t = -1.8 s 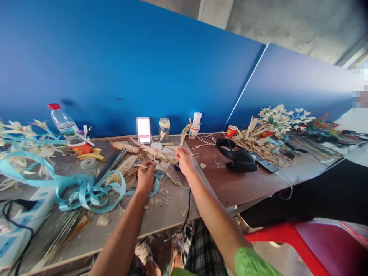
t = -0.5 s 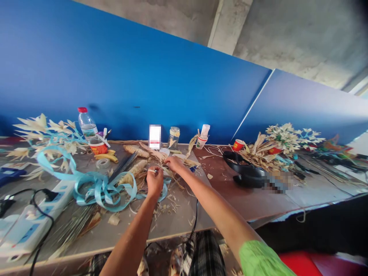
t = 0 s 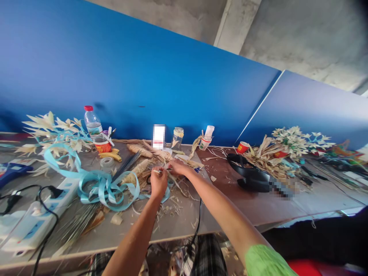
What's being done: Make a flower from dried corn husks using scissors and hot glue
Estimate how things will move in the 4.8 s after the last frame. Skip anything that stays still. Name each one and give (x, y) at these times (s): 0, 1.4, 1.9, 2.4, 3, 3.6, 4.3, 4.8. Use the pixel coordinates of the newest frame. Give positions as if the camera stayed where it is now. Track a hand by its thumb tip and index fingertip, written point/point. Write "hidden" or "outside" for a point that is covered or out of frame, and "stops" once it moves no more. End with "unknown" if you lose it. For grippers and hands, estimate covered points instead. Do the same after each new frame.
black-handled scissors: hidden (172, 162) (172, 160) (175, 165) (179, 172) (179, 174) (179, 175) (180, 169)

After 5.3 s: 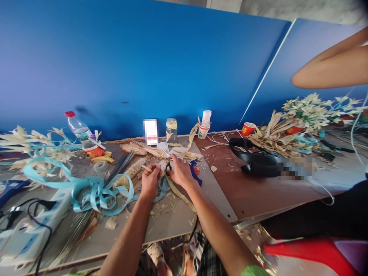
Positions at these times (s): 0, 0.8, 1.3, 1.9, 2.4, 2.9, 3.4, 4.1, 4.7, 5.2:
small corn husk petal: (148, 169) (155, 166) (161, 166) (160, 165) (169, 163) (162, 166) (168, 160) (168, 163) (165, 161) (164, 161)
left hand: (161, 166)/(159, 167) (163, 167)/(162, 168) (167, 168)/(167, 169) (165, 168)/(164, 169) (167, 171)/(168, 165) (168, 171)/(167, 175) (164, 170)/(167, 164) (167, 171)/(169, 166) (165, 168)/(165, 168) (164, 168)/(164, 167)
right hand: (170, 169)/(173, 154) (164, 166)/(157, 166) (169, 163)/(167, 166) (167, 163)/(166, 166) (171, 157)/(171, 159) (163, 168)/(163, 171) (172, 157)/(171, 159) (170, 159)/(170, 161) (169, 161)/(169, 163) (169, 162)/(169, 164)

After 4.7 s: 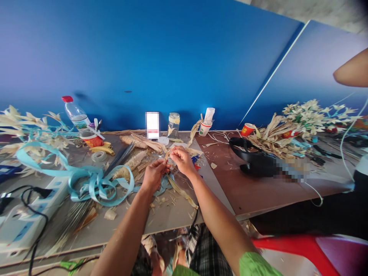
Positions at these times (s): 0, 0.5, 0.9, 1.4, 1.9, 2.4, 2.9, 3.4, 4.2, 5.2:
right hand: (172, 155)/(171, 157) (171, 156)/(171, 158) (166, 157)/(166, 160) (165, 159)/(165, 159) (166, 160)/(163, 162) (170, 156)/(170, 157) (173, 153)/(173, 154) (168, 158)/(167, 162) (175, 151)/(175, 157) (174, 152)/(173, 158)

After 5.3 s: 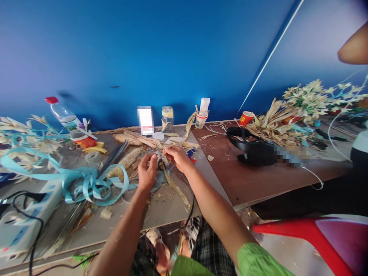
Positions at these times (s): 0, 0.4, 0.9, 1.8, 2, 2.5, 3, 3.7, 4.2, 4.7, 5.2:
small corn husk petal: (159, 156) (158, 154) (152, 150) (148, 152) (135, 149) (149, 150) (154, 153) (158, 151) (159, 151) (152, 151) (150, 150)
left hand: (155, 156)/(158, 157) (159, 156)/(161, 160) (151, 154)/(152, 158) (148, 156)/(148, 160) (137, 154)/(139, 158) (151, 155)/(150, 159) (155, 157)/(154, 161) (158, 156)/(157, 161) (157, 156)/(157, 156) (151, 154)/(153, 160) (148, 154)/(149, 160)
right hand: (165, 149)/(165, 154) (161, 152)/(161, 156) (159, 158)/(157, 154) (159, 172)/(157, 174) (157, 174)/(158, 175) unknown

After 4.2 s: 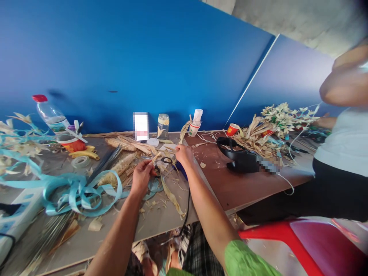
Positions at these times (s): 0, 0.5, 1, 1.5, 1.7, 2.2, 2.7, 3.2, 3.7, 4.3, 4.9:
small corn husk petal: (156, 157) (149, 157) (147, 156) (149, 157) (150, 157) (153, 158) (155, 160) (159, 159) (160, 166) (162, 165) (158, 159)
thin wooden stick: hidden hidden (178, 126) (152, 157) (150, 157) (152, 158) (151, 158) (156, 160) (158, 162) (165, 161) (184, 167)
left hand: (154, 162)/(153, 162) (149, 160)/(150, 166) (146, 160)/(146, 166) (148, 160)/(148, 164) (149, 160)/(149, 165) (151, 161)/(151, 165) (154, 162)/(153, 167) (159, 165)/(159, 169) (159, 168)/(158, 172) (158, 167)/(158, 172) (152, 164)/(152, 169)
right hand: (178, 149)/(176, 150) (172, 153)/(171, 152) (179, 132)/(177, 124) (153, 160)/(152, 165) (158, 162)/(151, 160) (157, 162)/(152, 163) (154, 162)/(155, 169) (158, 160)/(163, 169) (160, 161)/(166, 171) (164, 158)/(172, 169) (178, 147)/(178, 159)

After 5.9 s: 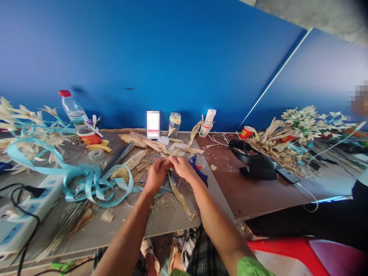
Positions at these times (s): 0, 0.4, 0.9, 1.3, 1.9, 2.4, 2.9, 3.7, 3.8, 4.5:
small corn husk petal: (170, 156) (169, 157) (170, 156) (170, 162) (171, 161) (173, 160) (162, 152) stops
thin wooden stick: (170, 159) (169, 159) (170, 160) (172, 163) (179, 165) (187, 169) (193, 164) (185, 162) (185, 161) (188, 152)
left hand: (169, 162)/(170, 165) (166, 161)/(166, 165) (166, 162)/(166, 166) (167, 165)/(167, 168) (166, 164)/(166, 168) (167, 163)/(167, 167) (156, 158)/(157, 163) (161, 158)/(160, 162) stops
right hand: (170, 156)/(174, 168) (168, 159)/(171, 170) (167, 158)/(171, 170) (170, 159)/(176, 170) (176, 156)/(182, 168) (181, 154)/(186, 165) (197, 142)/(194, 155) (183, 152)/(183, 147) (187, 149)/(188, 145) (189, 148)/(188, 146)

